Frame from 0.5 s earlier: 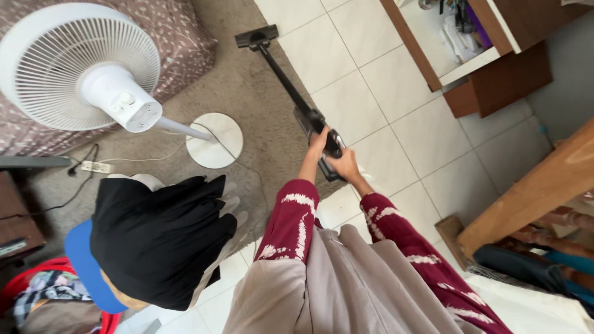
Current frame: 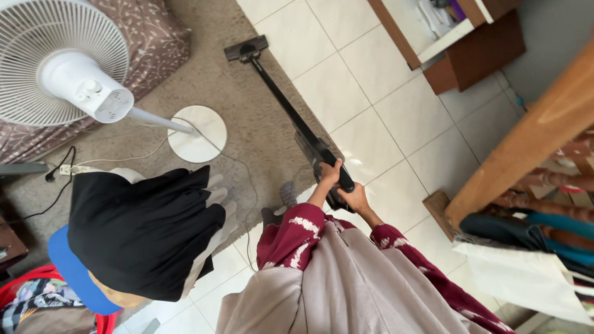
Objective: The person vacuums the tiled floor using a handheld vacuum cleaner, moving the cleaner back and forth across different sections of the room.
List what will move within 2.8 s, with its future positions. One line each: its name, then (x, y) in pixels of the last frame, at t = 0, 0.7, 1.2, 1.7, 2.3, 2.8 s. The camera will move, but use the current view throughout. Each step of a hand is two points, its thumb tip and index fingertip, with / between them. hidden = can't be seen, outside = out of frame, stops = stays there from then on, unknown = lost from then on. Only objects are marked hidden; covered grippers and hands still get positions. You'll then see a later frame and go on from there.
black stick vacuum cleaner: (303, 128) (320, 188) (340, 221) (360, 256) (349, 247) (266, 121)
left hand: (342, 154)/(319, 158) (360, 221)/(338, 217) (383, 256)/(361, 249) (413, 295)/(414, 299) (406, 296)/(409, 291) (298, 140)/(302, 143)
right hand: (338, 190)/(339, 187) (358, 259)/(360, 258) (384, 299)/(387, 295) outside outside/(422, 326) (297, 176)/(303, 161)

